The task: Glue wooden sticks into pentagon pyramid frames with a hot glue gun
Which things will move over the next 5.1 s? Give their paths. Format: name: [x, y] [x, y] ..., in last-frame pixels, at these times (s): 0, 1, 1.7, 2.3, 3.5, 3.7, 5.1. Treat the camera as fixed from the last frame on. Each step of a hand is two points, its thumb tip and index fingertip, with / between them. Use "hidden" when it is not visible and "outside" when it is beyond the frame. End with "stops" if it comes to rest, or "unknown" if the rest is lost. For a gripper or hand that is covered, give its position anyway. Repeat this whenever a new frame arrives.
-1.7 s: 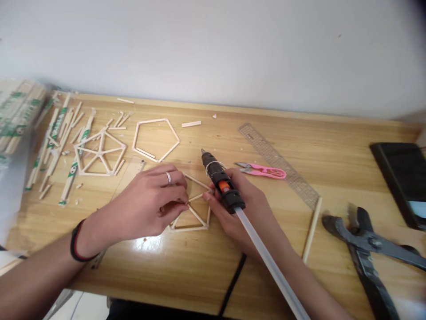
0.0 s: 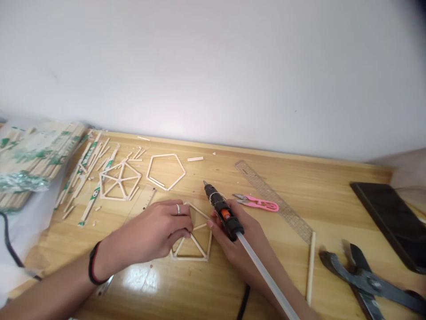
black hot glue gun: [223, 212] [232, 209] [229, 215] [232, 215] [232, 214] [233, 214] [229, 218]
left hand: [191, 227]/[189, 240] [195, 221]/[192, 221] [201, 234]/[206, 238] [199, 233]/[208, 238] [199, 232]/[209, 239] [199, 232]/[209, 239] [200, 237]/[205, 242]
right hand: [210, 218]/[215, 217] [212, 214]/[219, 217] [201, 229]/[207, 235] [199, 229]/[207, 231] [202, 228]/[205, 233] [203, 228]/[206, 233] [201, 229]/[205, 237]

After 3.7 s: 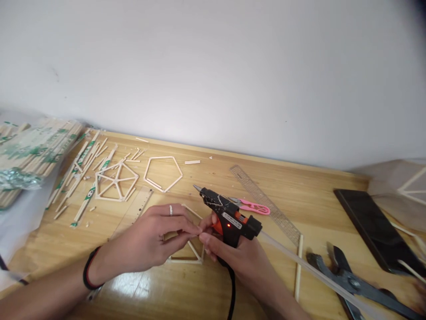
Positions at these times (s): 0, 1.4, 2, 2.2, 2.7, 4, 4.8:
left hand: [195, 234]/[204, 241] [196, 238]/[200, 243] [196, 238]/[199, 243] [196, 238]/[199, 243] [196, 238]/[201, 240] [187, 229]/[187, 239] [185, 228]/[186, 238]
right hand: [199, 230]/[201, 235] [197, 230]/[200, 239] [195, 231]/[204, 239] [195, 232]/[204, 240] [195, 231]/[201, 240] [203, 220]/[207, 221] [207, 225]/[213, 220]

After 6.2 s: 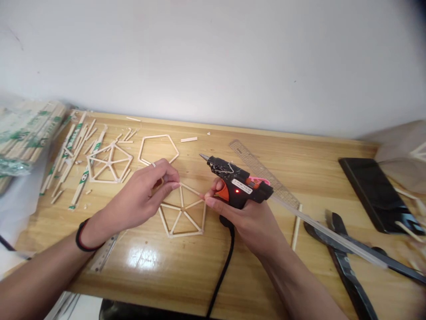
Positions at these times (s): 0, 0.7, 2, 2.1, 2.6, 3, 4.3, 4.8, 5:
black hot glue gun: [235, 183] [240, 179] [247, 187] [246, 188] [248, 186] [238, 194] [224, 232] stops
large grey cutting pliers: [340, 245] [340, 245] [340, 245] [340, 245] [340, 245] [340, 245] [340, 245] [349, 245] outside
short wooden stick piece: hidden hidden hidden hidden hidden [94, 138] [145, 213] [163, 235] [181, 262]
left hand: [177, 181]/[175, 187] [161, 159]/[158, 167] [125, 127]/[122, 123] [130, 129]/[128, 123] [132, 133]/[130, 127] [101, 144]/[100, 143] [144, 214]/[146, 218] [160, 234]/[165, 234] [178, 258]/[180, 257]
right hand: [205, 198]/[214, 192] [211, 190]/[216, 187] [216, 185]/[214, 189] [216, 185]/[215, 188] [218, 184]/[216, 186] [213, 188]/[218, 192] [323, 259]/[349, 231] [341, 253]/[349, 238] [358, 278]/[359, 245]

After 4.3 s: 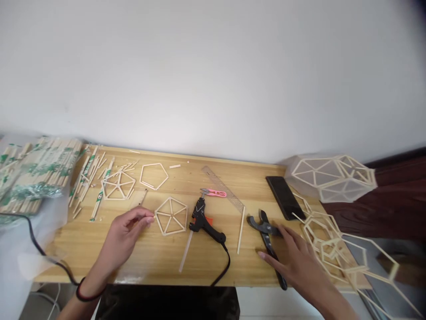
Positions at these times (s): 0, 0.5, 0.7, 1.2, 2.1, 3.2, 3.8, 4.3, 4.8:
large grey cutting pliers: [266, 230] [270, 229] [276, 232] [204, 267] [212, 267] [215, 286] [224, 292] stops
short wooden stick piece: [152, 217] [166, 226] [177, 235] [192, 261] hidden [211, 279] [221, 293] hidden hidden
left hand: [153, 216]/[153, 221] [165, 224]/[166, 228] [176, 230]/[176, 236] [186, 253]/[187, 265] [198, 279]/[190, 240] [215, 283]/[209, 279] [224, 296]/[207, 298] [224, 297]/[203, 296] [222, 296]/[202, 300]
right hand: [263, 243]/[276, 223] [271, 237]/[277, 228] [267, 243]/[267, 225] [216, 265]/[206, 242] [209, 274]/[205, 286] [210, 307]/[196, 314] outside/[207, 318] [200, 319]/[211, 312] [199, 319]/[211, 310]

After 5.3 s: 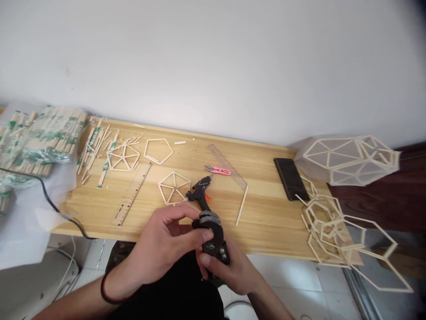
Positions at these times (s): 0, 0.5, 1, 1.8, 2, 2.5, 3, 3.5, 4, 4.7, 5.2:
large grey cutting pliers: [214, 237] [189, 224] [173, 221] [155, 214] [222, 216] [274, 216] [273, 214] stops
spoked wooden pentagon frame: [174, 188] [174, 188] [174, 188] [174, 188] [174, 188] [174, 188] [174, 188] [174, 188] [174, 188] [172, 187] [156, 201]
left hand: [215, 233]/[209, 232] [185, 217]/[184, 219] [165, 205]/[164, 209] [124, 190]/[124, 191] [145, 187]/[148, 186] [174, 187]/[178, 188] [174, 195]/[177, 193] [128, 184]/[131, 184] [136, 189]/[137, 192] [164, 197]/[167, 201] [145, 201]/[148, 203]
right hand: [196, 253]/[199, 261] [174, 239]/[178, 246] [158, 234]/[172, 252] [148, 217]/[153, 241] [211, 218]/[212, 233] [266, 218]/[284, 217] [263, 216]/[284, 209] [262, 217]/[282, 206] [181, 191]/[178, 193] [180, 187]/[177, 188] [161, 199]/[159, 202]

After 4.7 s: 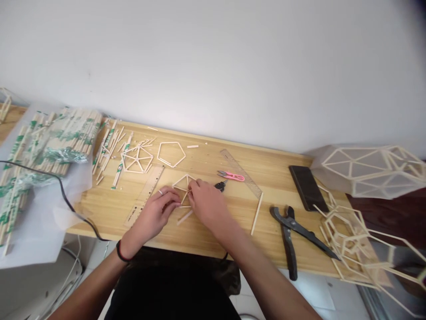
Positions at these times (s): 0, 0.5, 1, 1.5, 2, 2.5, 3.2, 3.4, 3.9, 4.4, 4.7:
large grey cutting pliers: [289, 224] [289, 224] [289, 224] [289, 224] [289, 224] [287, 229] [251, 266] [246, 264] [239, 256] [241, 256] [255, 268]
spoked wooden pentagon frame: [184, 191] [169, 204] stops
short wooden stick piece: hidden [165, 203] [191, 226] [212, 249] [220, 251] [216, 236] [229, 250] [230, 246] [236, 248] [243, 250] hidden
left hand: [177, 201]/[181, 205] [159, 204]/[162, 206] [198, 224]/[185, 218] [207, 243]/[218, 245] [218, 247]/[224, 253] [219, 239]/[219, 235] [233, 257]/[230, 249] [234, 252]/[229, 246] [241, 254]/[231, 246] [246, 256]/[232, 252] [257, 266]/[247, 265]
right hand: [192, 191]/[189, 192] [174, 203]/[171, 206] [193, 229]/[188, 225] [206, 249]/[208, 249] [240, 239]/[238, 235] [292, 244]/[298, 230] [250, 284]/[238, 277] [250, 284]/[234, 277] [250, 280]/[231, 276] [253, 283]/[235, 283] [259, 297]/[236, 292]

